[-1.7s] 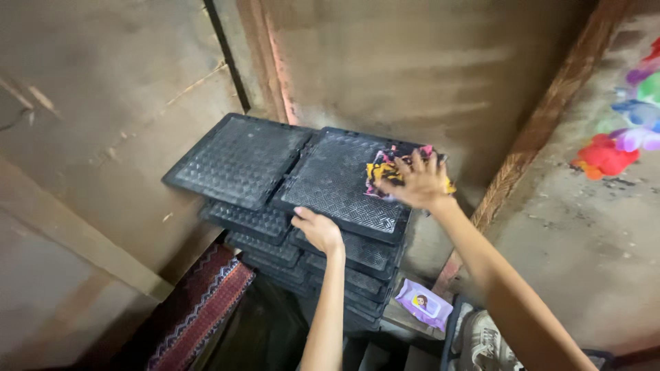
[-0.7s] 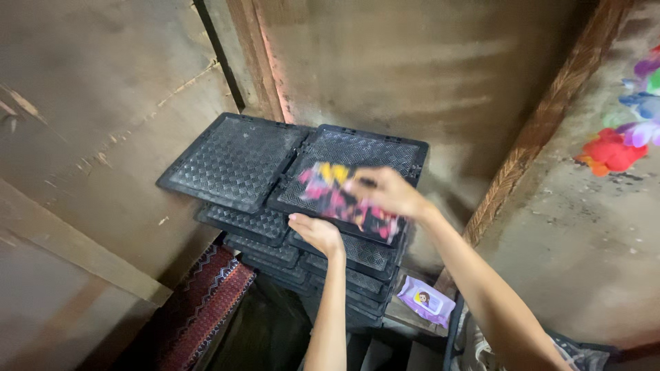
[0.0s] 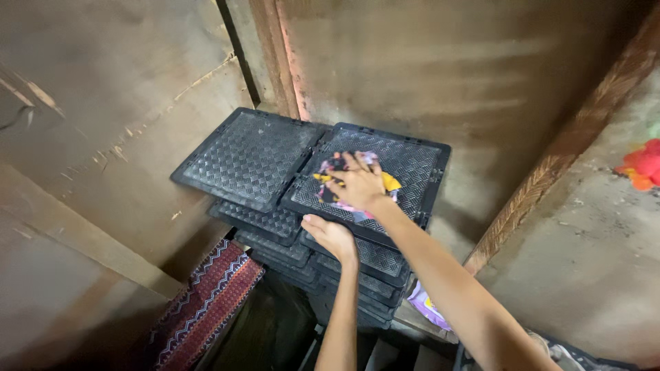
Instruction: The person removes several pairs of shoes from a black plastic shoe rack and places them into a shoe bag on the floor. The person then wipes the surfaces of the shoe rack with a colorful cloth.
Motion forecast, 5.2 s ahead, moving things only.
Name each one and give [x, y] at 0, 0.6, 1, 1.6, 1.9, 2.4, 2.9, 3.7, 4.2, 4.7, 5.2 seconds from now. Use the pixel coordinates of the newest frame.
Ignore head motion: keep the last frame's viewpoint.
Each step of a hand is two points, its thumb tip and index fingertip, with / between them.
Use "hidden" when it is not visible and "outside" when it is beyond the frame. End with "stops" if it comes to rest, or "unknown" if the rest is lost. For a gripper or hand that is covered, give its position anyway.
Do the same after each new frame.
colorful floral cloth: [356, 185] [327, 193] [323, 182] [329, 201] [354, 210] [388, 225] [424, 230] [427, 201] [418, 227] [431, 206] [417, 233]
left hand: [307, 215]/[301, 217] [308, 216]/[314, 210] [307, 216]/[309, 213] [321, 218]/[313, 213] [311, 213]/[319, 215] [307, 216]/[312, 213] [307, 216]/[308, 215] [310, 220]/[322, 219] [322, 224]/[328, 220] stops
right hand: [327, 188]/[328, 174] [298, 199]/[290, 187] [303, 170]/[307, 156] [303, 206]/[303, 195] [326, 208]/[326, 200] [362, 218]/[363, 214] [393, 227]/[393, 221] [400, 184]/[411, 169] [401, 220]/[406, 213] [426, 185]/[420, 186] [400, 228]/[400, 221]

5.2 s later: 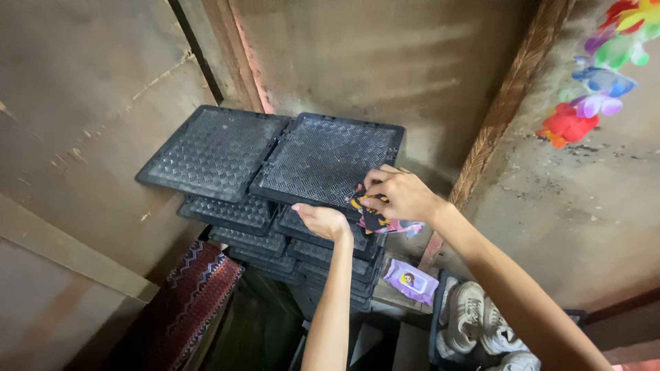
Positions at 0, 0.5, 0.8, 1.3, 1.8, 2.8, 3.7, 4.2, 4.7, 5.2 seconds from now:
colorful floral cloth: [383, 210] [386, 195] [381, 207] [369, 201] [381, 171] [386, 153] [309, 171] [353, 155] stops
left hand: [294, 206]/[304, 205] [294, 206]/[301, 204] [292, 204]/[302, 203] [294, 208]/[302, 203] [296, 211]/[299, 208] [299, 208]/[300, 205] [294, 205]/[297, 201] [275, 181]/[255, 171] [292, 149]/[275, 143] [289, 147]/[280, 142]
right hand: [366, 207]/[367, 201] [368, 181]/[374, 174] [364, 200]/[369, 193] [368, 188]/[367, 184] [360, 167]/[377, 143] [360, 144]/[380, 125] [282, 174]/[281, 160] [324, 153]/[331, 138] [323, 152]/[329, 136] [321, 155]/[325, 138]

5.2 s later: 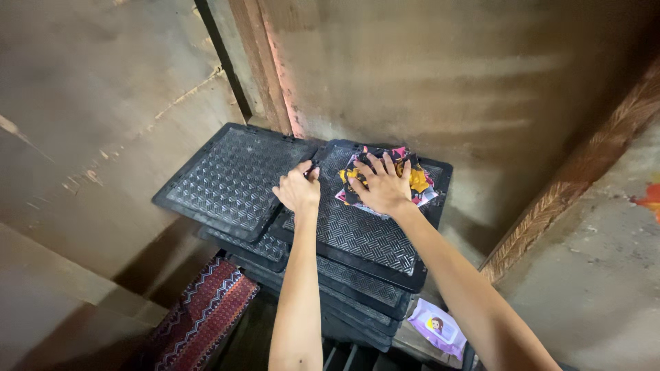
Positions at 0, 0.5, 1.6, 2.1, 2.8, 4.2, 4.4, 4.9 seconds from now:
colorful floral cloth: [387, 181] [387, 183] [388, 177] [388, 177] [385, 179] [353, 172] [356, 181] [388, 172]
left hand: [316, 171]/[307, 165] [303, 177]/[302, 168] [317, 182]/[307, 168] [318, 181]/[302, 165] [313, 183]/[305, 164] stops
right hand: [352, 184]/[357, 162] [352, 183]/[354, 164] [316, 166]/[317, 162] [314, 167]/[313, 164] [356, 166]/[357, 156] [321, 172]/[321, 150] [331, 177]/[329, 164] [362, 157]/[372, 139]

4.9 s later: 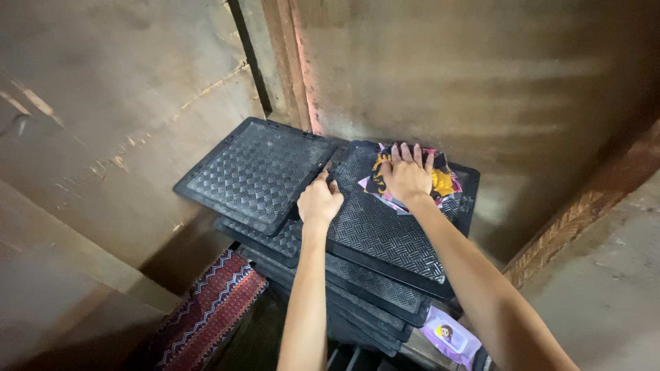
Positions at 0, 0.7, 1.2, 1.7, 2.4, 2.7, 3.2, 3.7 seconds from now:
colorful floral cloth: [410, 179] [380, 171] [375, 184] [385, 192] [365, 224] [366, 226] [412, 210] [403, 209]
left hand: [333, 184]/[325, 172] [335, 187]/[325, 173] [331, 187]/[326, 169] [303, 220]/[301, 211] [303, 223]/[300, 216] [306, 220]/[304, 214] [305, 221]/[302, 213] [280, 224]/[294, 210]
right hand: [385, 162]/[395, 145] [343, 165]/[351, 145] [339, 186]/[340, 163] [343, 194]/[354, 166] [323, 232]/[330, 199] [327, 237]/[328, 206] [372, 209]/[382, 179] [356, 208]/[375, 173]

